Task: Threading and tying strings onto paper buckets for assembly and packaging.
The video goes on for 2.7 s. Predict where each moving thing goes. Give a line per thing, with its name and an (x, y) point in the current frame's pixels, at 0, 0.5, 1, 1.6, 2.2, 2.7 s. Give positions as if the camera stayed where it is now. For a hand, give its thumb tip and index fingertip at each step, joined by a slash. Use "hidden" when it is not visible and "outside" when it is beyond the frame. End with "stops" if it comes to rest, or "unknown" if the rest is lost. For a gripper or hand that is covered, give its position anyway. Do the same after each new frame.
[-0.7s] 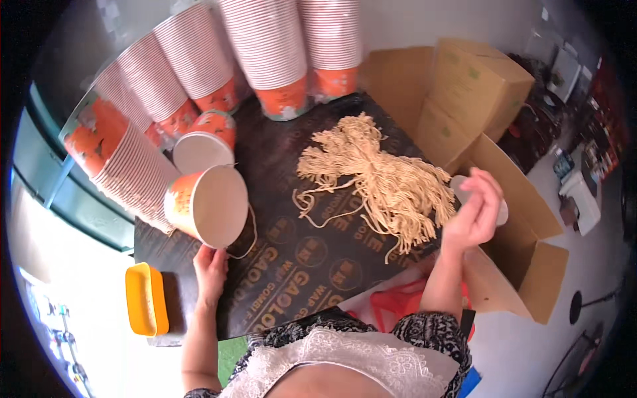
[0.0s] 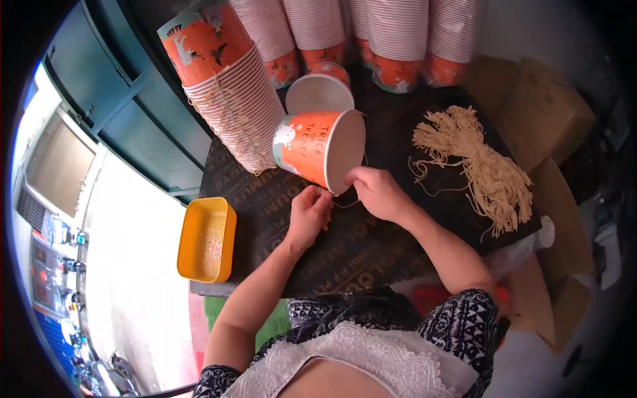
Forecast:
orange trick-or-treat paper bucket: (320, 149) (321, 153) (321, 150) (322, 150) (321, 154) (327, 191)
beige handle string: (348, 205) (345, 211) (361, 178) (362, 174) (344, 207) (336, 254)
left hand: (330, 194)/(331, 200) (333, 199)/(333, 206) (334, 196)/(335, 202) (331, 194)/(334, 202) (335, 203)/(336, 212) (330, 254)/(329, 262)
right hand: (357, 179)/(350, 178) (353, 198)/(347, 200) (345, 201)/(342, 208) (343, 197)/(342, 207) (340, 198)/(341, 209) (340, 255)/(343, 264)

